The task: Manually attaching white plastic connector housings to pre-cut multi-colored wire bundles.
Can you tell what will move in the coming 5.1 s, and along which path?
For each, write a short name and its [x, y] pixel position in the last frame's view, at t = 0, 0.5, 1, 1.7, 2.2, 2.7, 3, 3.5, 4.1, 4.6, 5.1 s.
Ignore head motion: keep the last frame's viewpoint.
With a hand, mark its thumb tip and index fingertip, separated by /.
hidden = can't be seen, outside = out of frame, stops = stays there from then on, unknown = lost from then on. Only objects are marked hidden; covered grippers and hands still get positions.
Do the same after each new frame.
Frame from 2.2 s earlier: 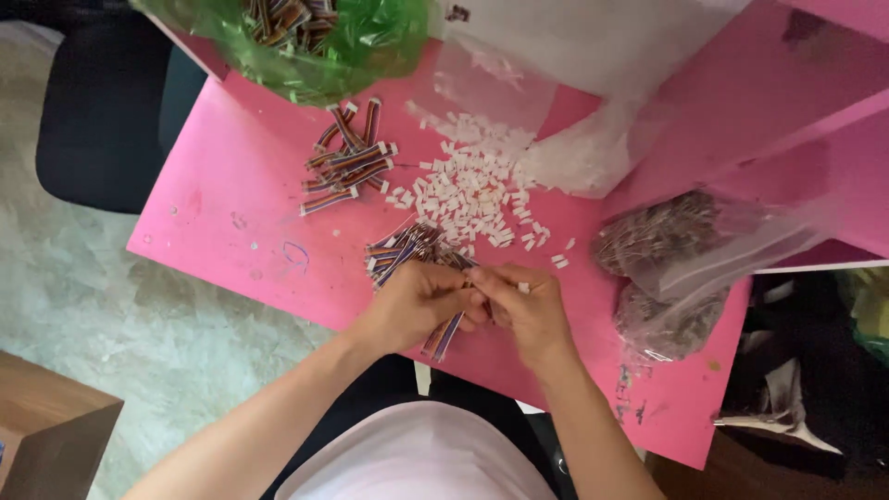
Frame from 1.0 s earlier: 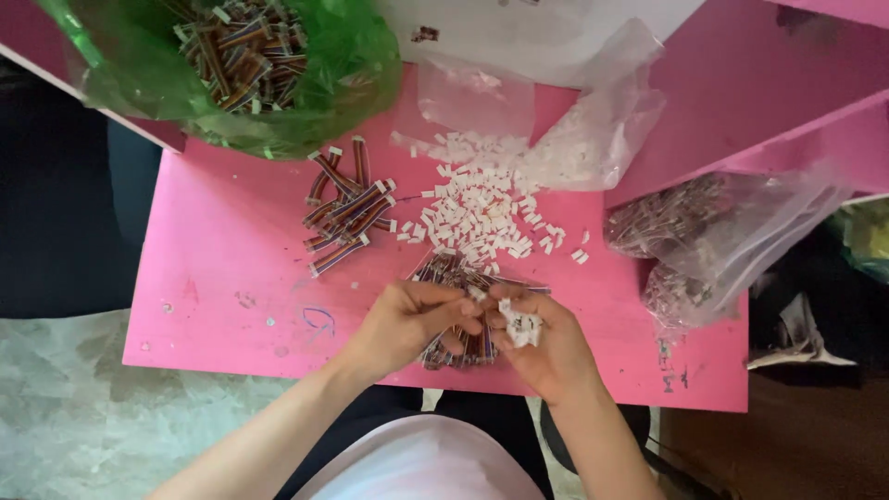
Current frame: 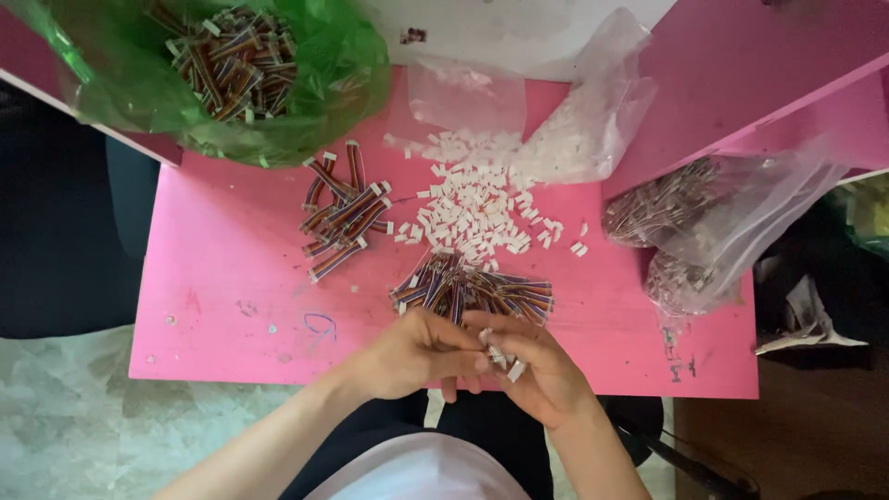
multi-colored ribbon wire: [453, 353] [460, 342] [436, 345] [451, 342] [432, 351] [430, 352] [435, 350] [435, 347] [432, 348] stops
handful of white connector housings: [508, 364] [529, 362] [538, 349] [538, 351] [539, 359] [537, 362] [542, 365] [541, 365] [536, 361] [537, 354] [537, 351]
left hand: [482, 364]/[486, 373] [488, 352]/[492, 363] [476, 335]/[476, 349] [487, 346]/[484, 360] [477, 345]/[477, 356] [475, 348]/[471, 362] [477, 343]/[478, 352] [477, 342]/[472, 351] [473, 344]/[465, 355] [479, 349]/[471, 361] [477, 353]/[469, 365]
right hand: [500, 341]/[473, 320] [508, 339]/[488, 325] [509, 320]/[486, 317] [507, 332]/[486, 314] [514, 335]/[492, 321] [509, 335]/[491, 320] [511, 336]/[494, 320] [508, 332]/[491, 322] [501, 337]/[486, 322] [508, 342]/[492, 329] [506, 347]/[491, 331]

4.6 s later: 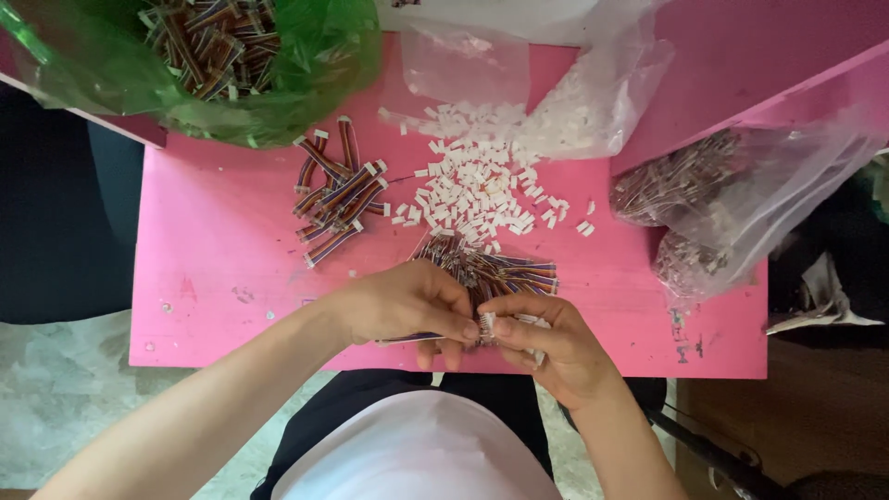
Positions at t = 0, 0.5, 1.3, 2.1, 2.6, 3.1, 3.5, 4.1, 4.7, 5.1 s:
multi-colored ribbon wire: [425, 336] [425, 337] [459, 301] [454, 299] [457, 301] [458, 299] [462, 285] [467, 280] [444, 278] [392, 190]
handful of white connector housings: [533, 339] [534, 336] [531, 320] [527, 314] [523, 315] [519, 317] [524, 318] [519, 317] [512, 305] [512, 313]
white connector housing: [486, 325] [485, 328] [489, 308] [483, 300] [477, 299] [476, 301] [486, 285] [483, 285] [465, 289] [399, 162]
left hand: [473, 333]/[466, 345] [471, 338]/[463, 349] [475, 313]/[464, 324] [472, 314]/[454, 330] [461, 315]/[454, 321] [457, 307]/[448, 310] [479, 300]/[471, 285] [469, 300]/[474, 285] [444, 289]/[449, 280] [461, 298]/[442, 294]
right hand: [504, 326]/[488, 313] [502, 331]/[487, 315] [498, 315]/[494, 299] [490, 309]/[485, 297] [484, 311]/[480, 297] [479, 311]/[477, 297] [494, 301]/[489, 288] [493, 300]/[488, 288] [483, 292]/[475, 291] [468, 314]/[463, 322]

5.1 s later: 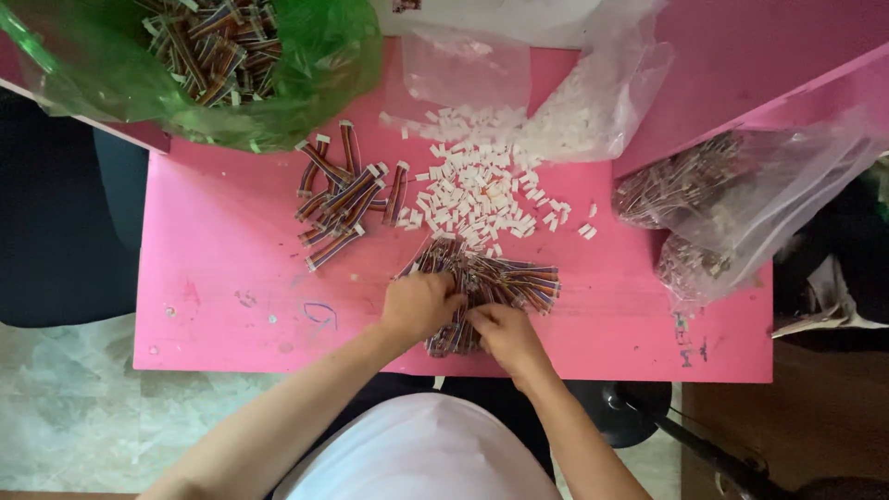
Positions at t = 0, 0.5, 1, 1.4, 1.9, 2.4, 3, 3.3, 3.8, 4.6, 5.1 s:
multi-colored ribbon wire: hidden [471, 282] [471, 337] [465, 339] [444, 312] [450, 319] [430, 329] [431, 326] [430, 328] [432, 322] [458, 303]
handful of white connector housings: [514, 313] [514, 322] [536, 322] [538, 315] [523, 316] [528, 336] [536, 347] [536, 346] [541, 348] [535, 312] [528, 315]
white connector housing: hidden hidden hidden hidden [482, 277] [492, 307] [492, 317] [492, 315] [492, 318] [489, 310] [483, 304]
left hand: [463, 298]/[444, 293] [480, 290]/[493, 288] [500, 305]/[516, 315] [499, 308]/[510, 318] [471, 285]/[484, 292] [475, 312]/[485, 326] [469, 325]/[472, 336] [473, 316]/[477, 329] [469, 317]/[472, 331] [472, 313]/[474, 326] [466, 311]/[459, 323]
right hand: [470, 314]/[465, 322] [479, 315]/[471, 324] [513, 281]/[499, 282] [511, 281]/[499, 284] [526, 287]/[494, 274] [510, 306]/[489, 291] [511, 314]/[494, 305] [511, 313]/[495, 303] [511, 318]/[497, 303] [503, 313]/[494, 299] [488, 314]/[487, 299]

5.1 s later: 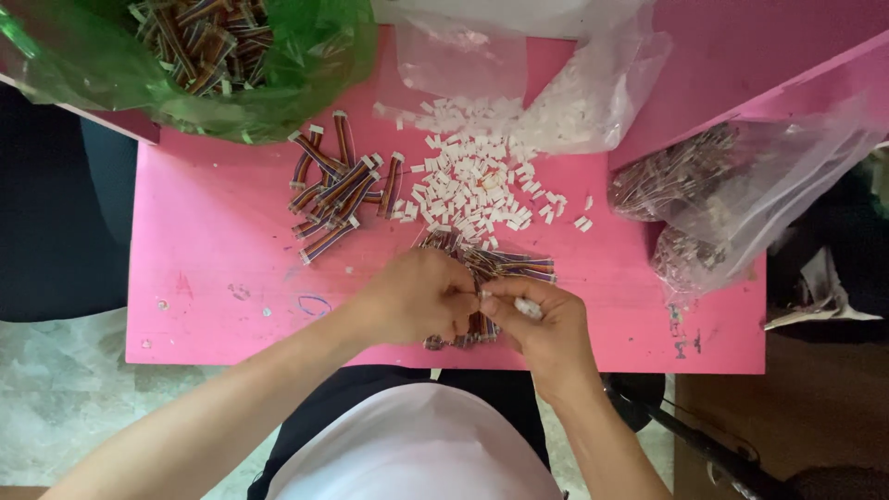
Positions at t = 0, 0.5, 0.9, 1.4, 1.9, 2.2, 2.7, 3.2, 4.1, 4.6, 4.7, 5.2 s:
multi-colored ribbon wire: [458, 294] [457, 290] [357, 181] [342, 150] stops
multi-colored ribbon wire: hidden hidden hidden hidden [470, 272] [463, 292] [456, 330] [458, 325] [456, 333] [445, 329] [445, 331] [447, 320]
handful of white connector housings: [528, 308] [525, 306] [536, 312] hidden hidden hidden [521, 305] hidden hidden [525, 326] [524, 329] [530, 336]
white connector housing: [483, 296] [481, 295] [369, 160] [366, 138] stops
left hand: [466, 304]/[459, 316] [458, 307]/[451, 317] [376, 193]/[385, 179] [428, 289]/[410, 286] [457, 292]/[462, 297] [464, 271]/[478, 280] [484, 302]/[489, 318] [486, 298]/[496, 309] [482, 297]/[497, 312] [475, 315]/[485, 326] [478, 318]/[487, 330] [477, 312]/[484, 323]
right hand: [488, 307]/[486, 293] [485, 303]/[484, 291] [534, 262]/[514, 274] [477, 298]/[463, 311] [466, 310]/[459, 319] [461, 330]/[458, 337] [510, 251]/[478, 262] [502, 274]/[494, 282] [501, 275]/[486, 276] [514, 283]/[498, 277] [515, 283]/[501, 285] [513, 301]/[499, 291]

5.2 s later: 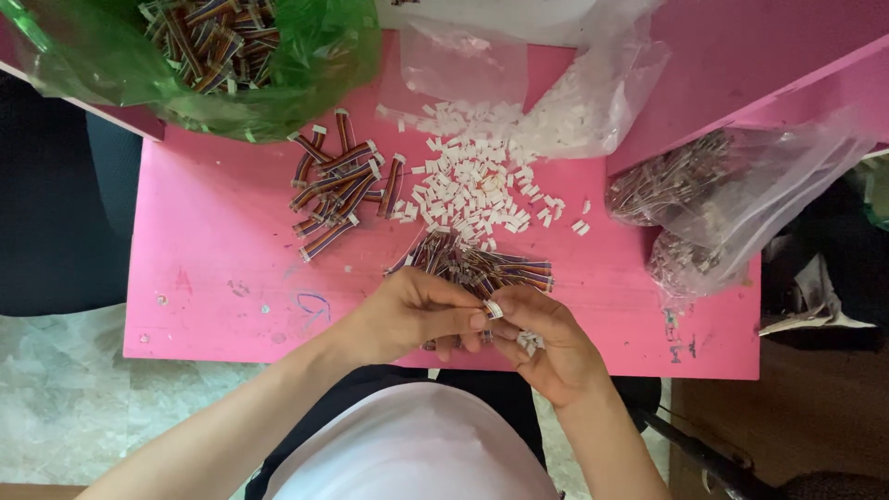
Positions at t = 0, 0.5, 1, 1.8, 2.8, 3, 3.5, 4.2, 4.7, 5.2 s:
multi-colored ribbon wire: [447, 325] [432, 327] [430, 325] [459, 302] [459, 296] [472, 287] [474, 277] [345, 142] stops
multi-colored ribbon wire: hidden hidden hidden hidden hidden hidden hidden [499, 310] [499, 271] [474, 333]
handful of white connector housings: [529, 342] [540, 347] [540, 348] [531, 317] [522, 314] [532, 334] [525, 331] hidden hidden hidden
white connector housing: [493, 310] [493, 317] [492, 321] [488, 304] [485, 298] [500, 287] [492, 281] [377, 139] stops
left hand: [477, 318]/[484, 329] [475, 325]/[473, 335] [473, 323]/[467, 338] [473, 315]/[463, 326] [466, 309]/[459, 308] [483, 296]/[478, 286] [476, 299]/[480, 280] [472, 307]/[485, 279] [498, 295]/[510, 295] [502, 296]/[514, 306]
right hand: [512, 307]/[499, 297] [511, 320]/[496, 309] [511, 324]/[498, 312] [492, 315]/[491, 302] [487, 311]/[483, 296] [506, 302]/[501, 290] [498, 292]/[492, 282] [519, 325]/[519, 331] [497, 310]/[492, 321] [522, 300]/[508, 281]

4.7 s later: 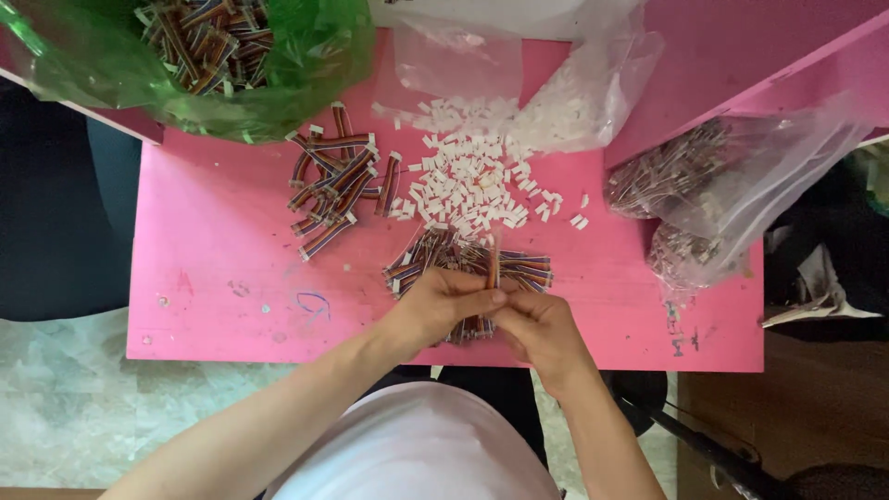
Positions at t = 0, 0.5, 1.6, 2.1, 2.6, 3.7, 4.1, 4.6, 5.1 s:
multi-colored ribbon wire: [495, 269] [470, 331] [451, 302] [450, 322] [454, 329] [424, 337] stops
handful of white connector housings: hidden hidden [527, 329] [523, 349] [538, 355] [544, 331] stops
white connector housing: hidden hidden [481, 279] [493, 313] [497, 323] [491, 338] [490, 336] [493, 332] [489, 329]
left hand: [494, 293]/[506, 293] [497, 294]/[510, 304] [470, 291]/[483, 301] [478, 319]/[488, 332] [480, 334]/[486, 349] [471, 336]/[466, 352] [467, 344]/[468, 355] [472, 337]/[467, 347] [471, 333]/[467, 346]
right hand: [494, 308]/[489, 319] [518, 298]/[504, 279] [520, 298]/[500, 277] [505, 314]/[491, 302] [516, 330]/[497, 308] [508, 340]/[498, 327] [508, 340]/[498, 327] [510, 336]/[500, 320] [506, 332]/[498, 318]

